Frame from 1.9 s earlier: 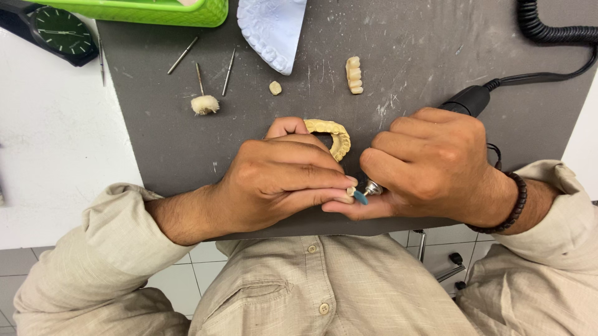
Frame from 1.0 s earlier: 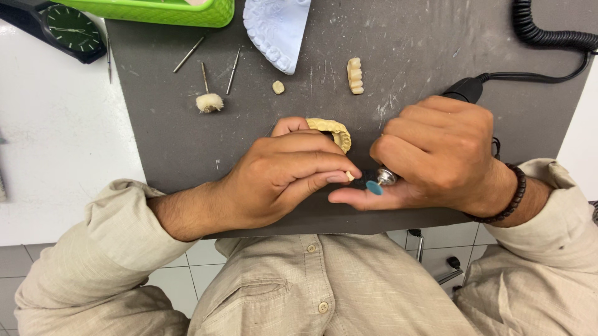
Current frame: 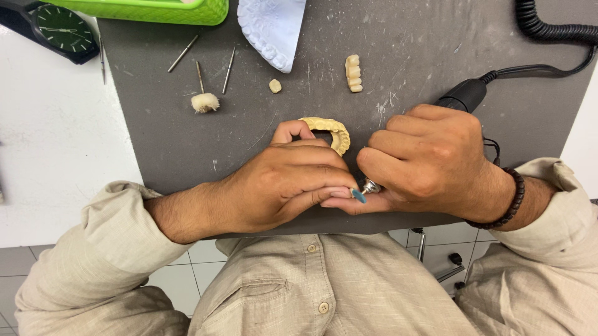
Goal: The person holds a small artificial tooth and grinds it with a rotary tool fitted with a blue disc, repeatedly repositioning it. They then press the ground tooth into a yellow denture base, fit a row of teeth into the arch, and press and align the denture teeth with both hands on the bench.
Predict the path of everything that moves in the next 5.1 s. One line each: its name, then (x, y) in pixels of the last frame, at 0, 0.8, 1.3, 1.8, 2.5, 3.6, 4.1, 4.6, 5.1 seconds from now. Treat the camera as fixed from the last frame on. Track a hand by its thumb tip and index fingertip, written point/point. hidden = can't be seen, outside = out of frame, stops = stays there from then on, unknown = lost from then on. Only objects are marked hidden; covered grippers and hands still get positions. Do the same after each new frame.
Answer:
black rotary tool with blue disc: (450, 103) (457, 102) (456, 101) (456, 112) (411, 161) (525, 113) stops
small artificial tooth: (351, 191) (352, 193) (341, 165) (339, 133) hidden (338, 107) stops
left hand: (341, 200)/(349, 192) (342, 200)/(350, 192) (333, 172)/(339, 162) (331, 140)/(336, 132) (343, 99)/(356, 84) (235, 217)/(232, 190) (264, 234)/(256, 197) (260, 222)/(252, 191) (245, 203)/(237, 177)
right hand: (330, 198)/(395, 173) (334, 195)/(402, 173) (354, 165)/(360, 152) (349, 136)/(348, 126) (333, 82)/(335, 75) (447, 109)/(449, 79) (425, 224)/(435, 230) (357, 192)/(356, 173) (358, 204)/(358, 180)

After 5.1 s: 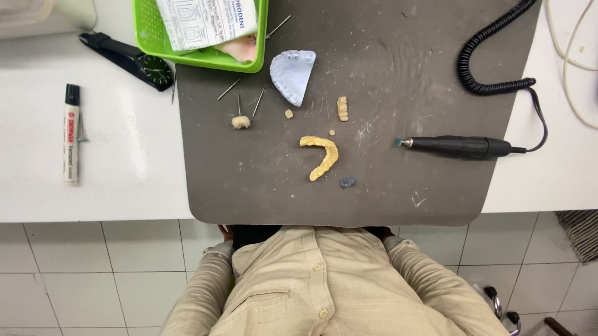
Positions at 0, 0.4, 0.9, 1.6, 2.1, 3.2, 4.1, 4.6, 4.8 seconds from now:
black rotary tool with blue disc: (460, 146) (460, 146) (460, 146) (460, 146) (460, 146) (460, 146) (377, 66) (409, 85) (409, 85)
yellow denture arch: (331, 148) (331, 148) (331, 148) (331, 148) (331, 148) (331, 148) (331, 148) (316, 152) (317, 153)
larger ivory molar crown: (289, 114) (289, 114) (289, 114) (289, 114) (289, 114) (289, 114) (287, 130) (286, 139) hidden
left hand: (247, 212)/(241, 187) (246, 223)/(241, 198) (224, 186)/(213, 188) (278, 155)/(244, 168) (270, 149)/(239, 164) (274, 178)/(255, 163) (288, 133)/(294, 117) (291, 149)/(298, 128) (295, 144)/(300, 132)
right hand: (348, 218)/(349, 196) (346, 233)/(345, 203) (446, 195)/(455, 193) (403, 161)/(423, 174) (428, 146)/(440, 162) (391, 180)/(404, 171) (366, 99)/(374, 91) (324, 163)/(329, 150) (324, 163)/(330, 148)

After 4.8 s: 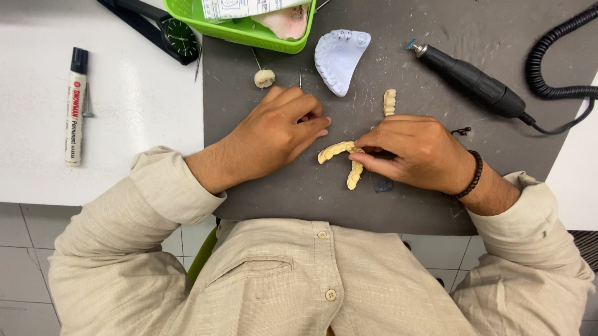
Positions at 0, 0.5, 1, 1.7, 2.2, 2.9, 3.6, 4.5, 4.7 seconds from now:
yellow denture arch: (353, 150) (356, 154) (354, 154) (355, 156) (350, 167) (348, 165) (347, 146) (331, 120) (334, 113)
left hand: (323, 138)/(330, 125) (341, 163)/(347, 148) (337, 164)/(340, 149) (334, 164)/(328, 160) (336, 164)/(340, 152) (336, 167)/(341, 152) (341, 160)/(344, 132) (338, 92)/(347, 77) (334, 95)/(344, 80)
right hand: (353, 162)/(362, 146) (355, 157)/(363, 142) (364, 149)/(375, 138) (374, 140)/(380, 131) (346, 169)/(353, 153) (346, 167)/(351, 157) (352, 167)/(356, 137) (312, 90)/(313, 57) (326, 86)/(324, 59)

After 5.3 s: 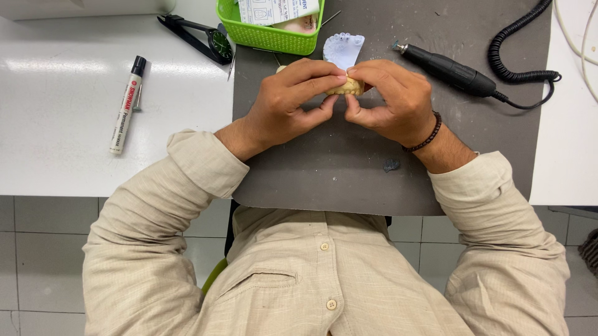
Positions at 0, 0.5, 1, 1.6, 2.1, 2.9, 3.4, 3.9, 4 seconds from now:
yellow denture arch: (349, 87) (348, 90) (349, 90) (339, 67) (345, 74) (347, 96) (347, 84) stops
left hand: (339, 96)/(349, 76) (338, 97)/(346, 81) (339, 98)/(347, 79) (335, 71)/(336, 49) (338, 83)/(346, 69) (341, 105)/(344, 65) (332, 92)/(339, 67) stops
right hand: (336, 86)/(343, 61) (332, 87)/(342, 65) (334, 87)/(342, 63) (333, 74)/(333, 46) (334, 75)/(341, 50) (346, 106)/(338, 45) (332, 97)/(340, 59) (331, 100)/(337, 72) (330, 101)/(338, 72)

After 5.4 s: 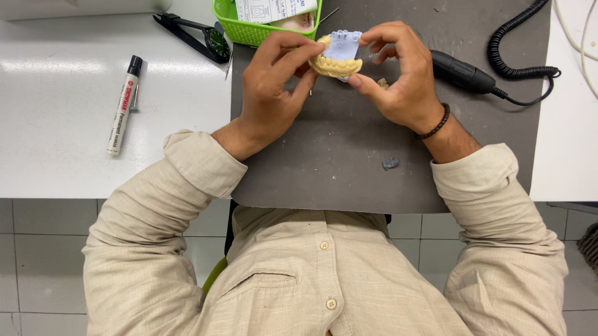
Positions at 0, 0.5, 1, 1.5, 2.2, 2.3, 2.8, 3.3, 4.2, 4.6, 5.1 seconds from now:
yellow denture arch: (331, 66) (331, 93) (347, 49) (338, 84) (344, 93) (343, 93) (338, 83) (339, 76) (345, 83) (333, 67) (338, 81)
left hand: (320, 65)/(327, 40) (334, 88)/(346, 72) (332, 81)/(338, 54) (335, 97)/(342, 68) (336, 105)/(349, 80) (334, 105)/(349, 79) (334, 93)/(344, 65) (331, 86)/(337, 68) (329, 94)/(337, 70) (320, 80)/(325, 53) (329, 97)/(335, 70)
right hand: (326, 68)/(350, 20) (376, 33)/(339, 45) (358, 45)/(351, 27) (333, 83)/(334, 60) (330, 88)/(336, 63) (332, 88)/(337, 63) (335, 87)/(335, 63) (335, 80)/(332, 64) (346, 61)/(343, 91) (345, 62)/(330, 59) (335, 86)/(331, 75)

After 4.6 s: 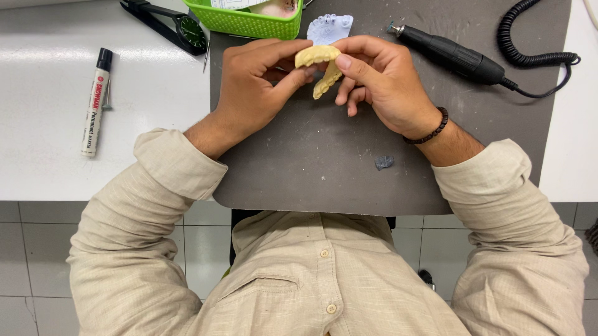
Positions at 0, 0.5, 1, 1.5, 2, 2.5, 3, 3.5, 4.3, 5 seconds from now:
yellow denture arch: (322, 56) (328, 71) (326, 68) (327, 62) (332, 71) (339, 72) (335, 72) stops
left hand: (309, 70)/(313, 40) (319, 89)/(324, 59) (319, 82)/(321, 52) (308, 80)/(308, 27) (328, 103)/(336, 58) (326, 95)/(339, 65) (323, 97)/(329, 64) (319, 92)/(323, 52) (316, 83)/(324, 45) (319, 83)/(323, 43)
right hand: (335, 51)/(319, 46) (325, 77)/(322, 64) (327, 73)/(321, 58) (329, 87)/(320, 34) (324, 84)/(316, 57) (328, 84)/(318, 67) (335, 75)/(328, 52) (331, 80)/(330, 46) (328, 87)/(346, 33) (328, 82)/(337, 42)

